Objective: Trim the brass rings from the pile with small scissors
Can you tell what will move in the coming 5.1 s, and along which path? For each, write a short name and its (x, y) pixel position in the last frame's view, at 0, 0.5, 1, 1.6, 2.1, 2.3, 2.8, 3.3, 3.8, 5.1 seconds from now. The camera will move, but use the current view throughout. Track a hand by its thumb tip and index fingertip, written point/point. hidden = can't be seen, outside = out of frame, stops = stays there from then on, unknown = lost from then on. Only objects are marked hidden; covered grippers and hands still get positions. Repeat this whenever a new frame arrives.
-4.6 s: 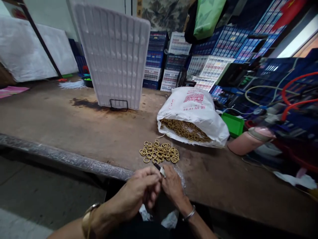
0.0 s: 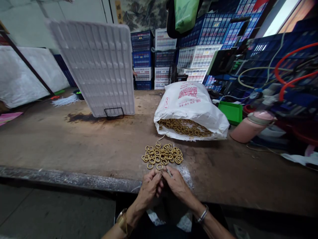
small scissors: (168, 172) (167, 176) (167, 170) (161, 166) (166, 170) (165, 169) (165, 170) (160, 176) (159, 167) (168, 170)
brass ring: (162, 173) (161, 173) (160, 179) hidden hidden hidden hidden hidden hidden hidden
brass ring: (160, 167) (160, 167) (160, 167) (159, 170) (158, 173) (158, 173) (157, 175) (153, 174) (147, 180) hidden
brass ring: (150, 166) (150, 166) (150, 166) (150, 166) (150, 166) (150, 166) (150, 166) (150, 166) (150, 166) (161, 177)
bunch of brass rings: hidden hidden hidden (146, 184) hidden hidden hidden hidden (143, 197) hidden
left hand: (161, 172)/(161, 179) (159, 173)/(159, 178) (160, 179)/(160, 185) (149, 173)/(151, 175) (158, 173)/(158, 178) (158, 174)/(158, 180) (154, 173)/(155, 180) (154, 172)/(154, 178) (145, 178)/(148, 186) (160, 177)/(161, 180)
right hand: (163, 170)/(163, 177) (167, 179)/(163, 181) (172, 176)/(167, 173) (164, 168)/(163, 166) (161, 169)/(162, 174) (160, 169)/(161, 175) (161, 169)/(161, 174) (165, 183)/(159, 179) (162, 171)/(160, 168) (160, 175)/(163, 178)

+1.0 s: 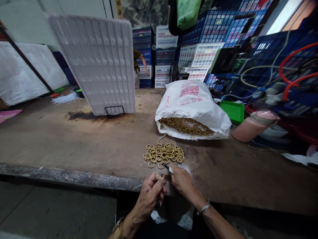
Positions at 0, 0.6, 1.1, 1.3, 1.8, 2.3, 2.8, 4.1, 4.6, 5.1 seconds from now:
small scissors: (169, 169) (162, 165) (168, 169) (167, 168) (167, 169) (162, 175) (161, 166) (170, 169) (174, 173) (179, 172)
brass ring: (160, 166) (160, 169) (160, 171) (160, 172) (159, 173) (155, 172) (149, 179) hidden hidden hidden
brass ring: (151, 165) (151, 165) (151, 165) (151, 165) (151, 165) (151, 165) (151, 165) (163, 176) (164, 175) (172, 182)
bunch of brass rings: hidden (148, 183) hidden hidden hidden hidden (145, 196) hidden hidden hidden
left hand: (162, 178)/(162, 184) (152, 172)/(153, 173) (160, 172)/(160, 177) (160, 173)/(160, 178) (157, 172)/(157, 179) (156, 171)/(156, 177) (148, 177)/(150, 185) (162, 176)/(163, 178) (166, 177)/(166, 181) (173, 182)/(172, 186)
right hand: (174, 174)/(169, 172) (165, 167)/(164, 165) (163, 168)/(164, 172) (162, 168)/(163, 173) (163, 168)/(163, 173) (167, 182)/(161, 178) (164, 169)/(162, 167) (162, 173)/(165, 177) (166, 172)/(168, 178) (173, 177)/(174, 184)

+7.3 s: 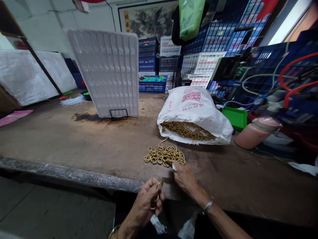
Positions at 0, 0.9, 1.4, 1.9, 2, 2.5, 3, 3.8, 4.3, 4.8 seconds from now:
small scissors: (173, 166) (159, 148) (166, 171) (175, 175) (177, 174) (177, 176) (171, 183) (168, 149) (160, 142) (165, 158)
brass ring: hidden hidden (160, 172) (166, 180) (169, 181) (169, 183) (166, 182) (158, 180) hidden hidden
brass ring: (160, 147) (160, 147) (160, 147) (160, 147) (160, 147) (160, 147) (160, 147) (160, 147) (161, 152) (161, 159)
bunch of brass rings: (155, 201) (144, 187) hidden hidden hidden hidden hidden (154, 193) (147, 184) hidden
left hand: (158, 184)/(158, 191) (148, 173)/(148, 179) (160, 174)/(159, 178) (167, 179)/(164, 182) (170, 180)/(167, 184) (171, 182)/(168, 189) (167, 180)/(165, 187) (157, 176)/(160, 183) (150, 170)/(151, 177) (153, 164)/(155, 167)
right hand: (177, 170)/(173, 170) (162, 150)/(161, 149) (161, 169)/(162, 175) (169, 175)/(169, 184) (171, 176)/(171, 183) (171, 177)/(172, 183) (174, 187)/(169, 188) (172, 152)/(169, 152) (161, 146)/(162, 144) (161, 158)/(161, 160)

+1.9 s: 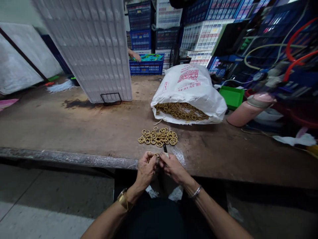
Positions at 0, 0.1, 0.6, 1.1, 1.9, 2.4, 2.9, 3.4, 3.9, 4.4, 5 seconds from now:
small scissors: (166, 152) (168, 151) (168, 153) (163, 159) (162, 130) (154, 124) (157, 138) (161, 153) (166, 155) (167, 154) (161, 162)
brass ring: (158, 157) (160, 157) (160, 159) (157, 158) (149, 157) hidden hidden hidden hidden hidden hidden
brass ring: (156, 129) (156, 129) (156, 129) (156, 129) (156, 129) (155, 134) (153, 139) (154, 155) (159, 161) (158, 161) (156, 160)
bunch of brass rings: hidden hidden hidden hidden (146, 168) (140, 161) hidden hidden hidden hidden hidden
left hand: (158, 155)/(156, 158) (161, 156)/(159, 160) (161, 158)/(159, 164) (158, 156)/(156, 162) (149, 154)/(152, 159) (142, 149)/(143, 155) (145, 144)/(148, 147) (156, 157)/(158, 161) (158, 160)/(158, 165) (158, 160)/(157, 165) (156, 159)/(154, 165)
right hand: (160, 153)/(161, 160) (162, 153)/(162, 159) (162, 154)/(164, 159) (165, 162)/(161, 163) (165, 133)/(163, 133) (155, 128)/(156, 126) (154, 138)/(154, 140) (156, 153)/(157, 159) (160, 156)/(161, 162) (161, 155)/(160, 160) (166, 168)/(159, 163)

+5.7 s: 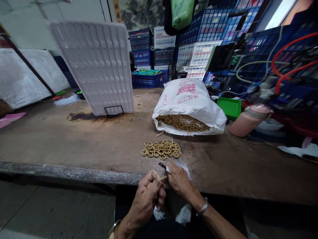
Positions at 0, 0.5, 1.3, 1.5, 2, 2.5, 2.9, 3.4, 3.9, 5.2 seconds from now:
small scissors: (165, 168) (164, 156) (166, 167) (166, 167) (167, 167) (163, 176) (162, 176) (162, 176) (166, 156) (166, 167)
brass ring: hidden hidden (159, 171) (159, 172) (159, 173) (156, 172) (154, 173) (155, 173) (153, 177) hidden
brass ring: hidden hidden (164, 156) (164, 156) (164, 156) (164, 156) (164, 156) (164, 156) hidden (157, 172)
bunch of brass rings: (151, 185) (148, 187) (149, 178) hidden hidden hidden (147, 178) (147, 183) (148, 189) (148, 179)
left hand: (158, 177)/(158, 184) (150, 172)/(153, 172) (159, 170)/(159, 175) (159, 171)/(159, 178) (157, 172)/(157, 178) (155, 170)/(155, 178) (155, 171)/(154, 178) (155, 172)/(154, 182) (151, 171)/(154, 177) (157, 174)/(158, 179)
right hand: (171, 172)/(167, 170) (167, 158)/(166, 157) (160, 168)/(162, 178) (160, 168)/(161, 176) (159, 168)/(160, 174) (166, 183)/(161, 183) (168, 185)/(160, 181) (166, 182)/(161, 183) (168, 158)/(168, 157) (159, 167)/(161, 177)

